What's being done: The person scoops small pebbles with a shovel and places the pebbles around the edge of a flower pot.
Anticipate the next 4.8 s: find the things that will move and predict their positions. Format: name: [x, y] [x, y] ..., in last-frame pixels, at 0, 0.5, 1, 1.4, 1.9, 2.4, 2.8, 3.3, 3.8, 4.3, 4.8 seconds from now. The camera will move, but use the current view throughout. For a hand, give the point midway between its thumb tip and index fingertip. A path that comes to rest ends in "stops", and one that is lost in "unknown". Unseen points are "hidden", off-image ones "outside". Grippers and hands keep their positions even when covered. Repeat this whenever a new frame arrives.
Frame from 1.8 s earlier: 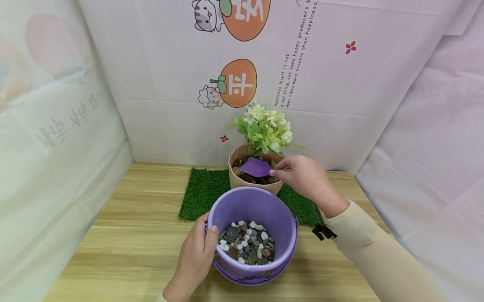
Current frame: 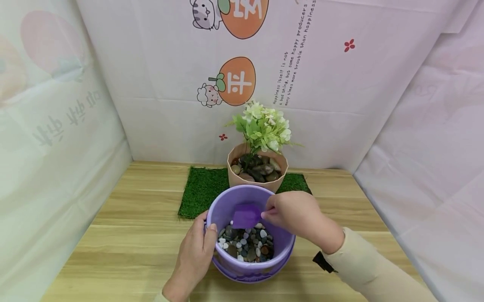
purple shovel with pink handle: [247, 216] [249, 220] [249, 223] [248, 226] [246, 228] [244, 229] stops
right hand: [270, 216] [272, 220] [272, 220] [273, 223] [271, 230] [268, 233] stops

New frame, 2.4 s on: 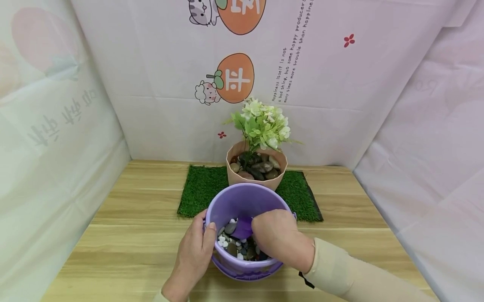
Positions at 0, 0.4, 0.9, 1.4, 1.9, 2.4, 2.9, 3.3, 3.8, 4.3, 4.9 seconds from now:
right hand: [268, 232] [267, 234] [266, 232] [266, 233] [265, 233] [266, 234] [266, 233] [262, 236] [261, 236] stops

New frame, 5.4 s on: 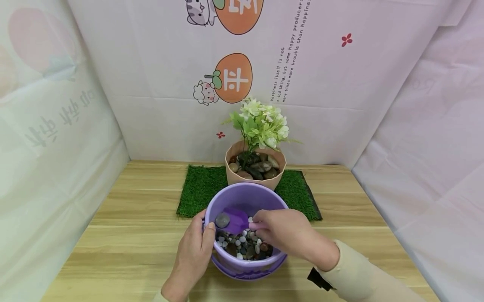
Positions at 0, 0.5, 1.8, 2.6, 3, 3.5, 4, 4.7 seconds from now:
purple shovel with pink handle: [236, 221] [237, 217] [245, 195] [251, 174] [251, 169] [251, 166] [249, 164] [245, 164]
round gray pebble: [222, 220] [223, 215] [229, 191] [238, 171] [239, 165] [239, 162] [237, 161] [234, 160]
right hand: [260, 228] [263, 225] [271, 205] [270, 185] [269, 179] [267, 174] [263, 170] [261, 171]

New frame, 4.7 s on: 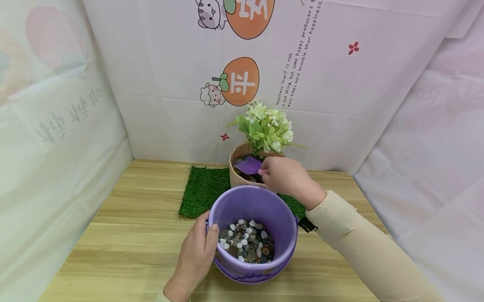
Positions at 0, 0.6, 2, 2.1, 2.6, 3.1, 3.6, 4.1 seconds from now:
purple shovel with pink handle: [250, 166] [250, 166] [266, 165] [271, 166] [301, 178] [306, 205] [306, 220] [305, 224]
right hand: [266, 174] [267, 173] [286, 178] [291, 179] [318, 193] [319, 221] [320, 235] [319, 246]

